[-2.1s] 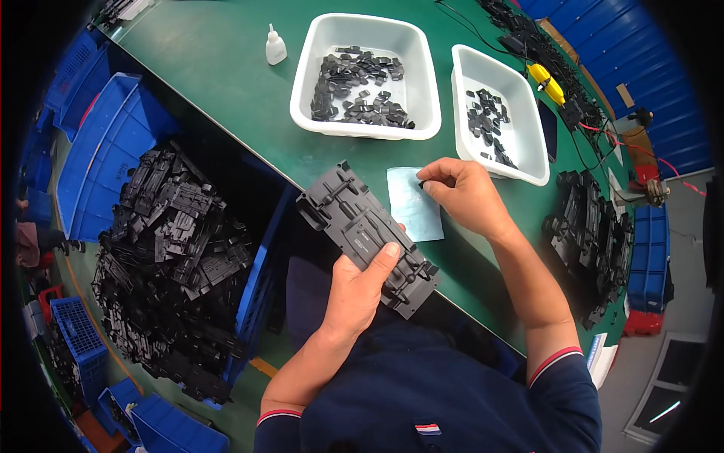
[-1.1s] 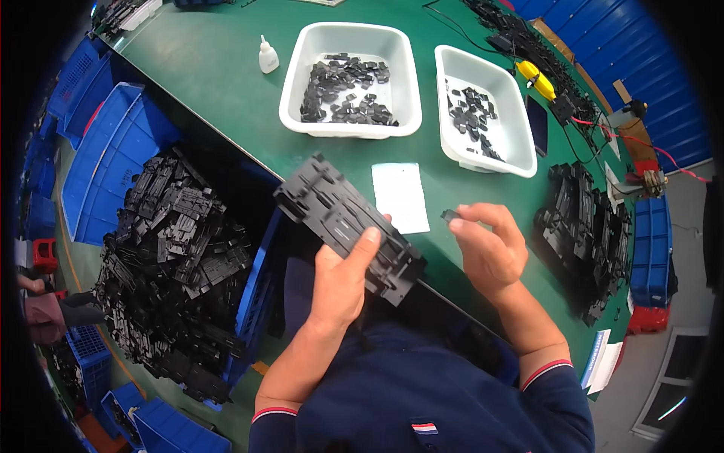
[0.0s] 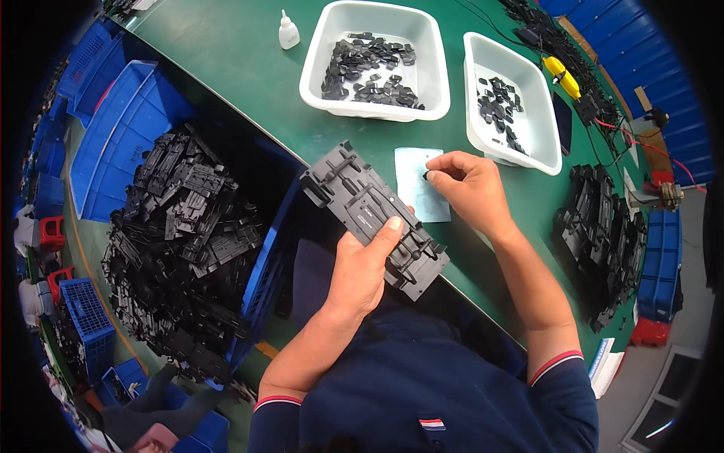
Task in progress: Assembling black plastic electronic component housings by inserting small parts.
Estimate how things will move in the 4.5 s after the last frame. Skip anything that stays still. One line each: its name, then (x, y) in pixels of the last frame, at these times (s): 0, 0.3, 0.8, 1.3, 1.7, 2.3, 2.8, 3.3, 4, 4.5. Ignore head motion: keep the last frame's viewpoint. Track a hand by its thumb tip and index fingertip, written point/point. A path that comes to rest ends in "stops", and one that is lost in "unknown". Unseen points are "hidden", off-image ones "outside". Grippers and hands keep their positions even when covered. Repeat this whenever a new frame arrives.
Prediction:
black plastic chassis housing: (373, 220) (375, 219) (361, 197) (362, 190) (365, 186) (374, 184) (350, 194) (339, 215) (361, 222) (374, 223)
small black plastic insert: (427, 176) (429, 169) (458, 249) (443, 265) (437, 263) (436, 263) hidden hidden hidden hidden
small black plastic insert: hidden hidden hidden hidden hidden hidden hidden hidden (422, 58) (460, 169)
left hand: (396, 219)/(402, 209) (397, 218)/(403, 207) (391, 197)/(392, 177) (405, 196)/(401, 167) (414, 197)/(409, 166) (418, 195)/(426, 173) (384, 199)/(390, 178) (365, 227)/(373, 209) (388, 228)/(400, 216) (402, 231)/(410, 217)
right hand: (435, 174)/(432, 167) (438, 169)/(434, 159) (461, 251)/(463, 253) (449, 268)/(451, 273) (444, 269)/(442, 269) (444, 271)/(438, 269) (440, 248)/(440, 236) (406, 79)/(403, 74) (426, 56)/(420, 49) (464, 171)/(459, 160)

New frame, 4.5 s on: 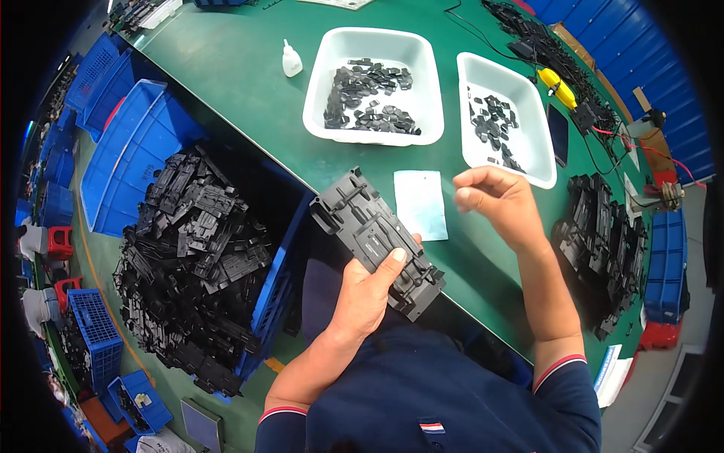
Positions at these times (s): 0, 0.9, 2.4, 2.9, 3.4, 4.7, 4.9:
black plastic chassis housing: (377, 242) (386, 239) (419, 247) (422, 248) (424, 250) (376, 245) (376, 246)
small black plastic insert: (457, 189) (429, 196) (460, 233) (458, 230) (457, 229) hidden hidden
small black plastic insert: hidden hidden hidden hidden hidden (423, 101) (449, 163)
left hand: (402, 250)/(410, 236) (408, 249)/(413, 232) (449, 278)/(451, 282) (449, 282)/(451, 271) (448, 284)/(449, 280) (400, 259)/(407, 241) (403, 257)/(405, 238)
right hand: (460, 191)/(456, 181) (437, 195)/(435, 192) (462, 242)/(466, 238) (467, 240)/(464, 235) (470, 244)/(461, 232) (426, 103)/(422, 101) (453, 167)/(447, 157)

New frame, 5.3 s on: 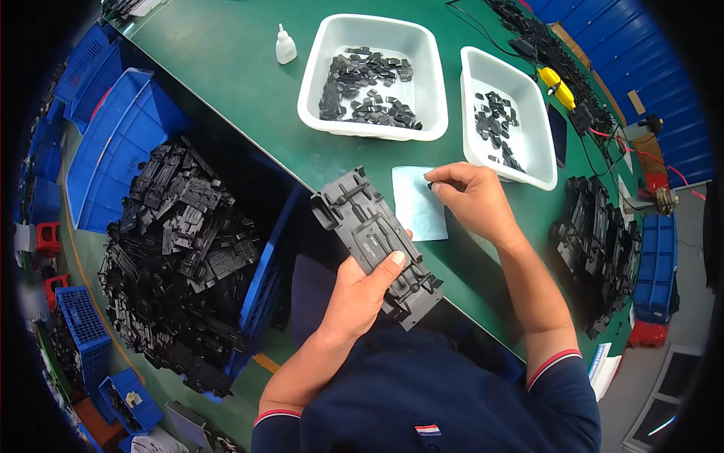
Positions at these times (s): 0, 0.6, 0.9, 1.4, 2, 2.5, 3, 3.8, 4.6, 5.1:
black plastic chassis housing: (377, 246) (381, 247) (395, 246) (423, 244) (421, 241) (422, 242) (428, 243) (427, 244) (417, 253) (522, 243)
small black plastic insert: (430, 185) (440, 206) (448, 222) (449, 266) (434, 268) (418, 274) (424, 277) (424, 280) hidden hidden
left hand: (400, 252)/(407, 236) (404, 254)/(408, 236) (425, 264)/(433, 247) (452, 284)/(454, 268) (443, 287)/(445, 275) (436, 292)/(441, 271) (430, 299)/(437, 289) (425, 306)/(435, 293) (443, 289)/(446, 268) (521, 266)/(519, 254)
right hand: (438, 187)/(433, 180) (440, 183)/(431, 174) (459, 228)/(454, 227) (461, 269)/(453, 277) (446, 271)/(438, 276) (428, 277)/(425, 281) (439, 286)/(430, 279) (438, 295)/(430, 285) (442, 301)/(480, 267) (508, 302)/(555, 245)

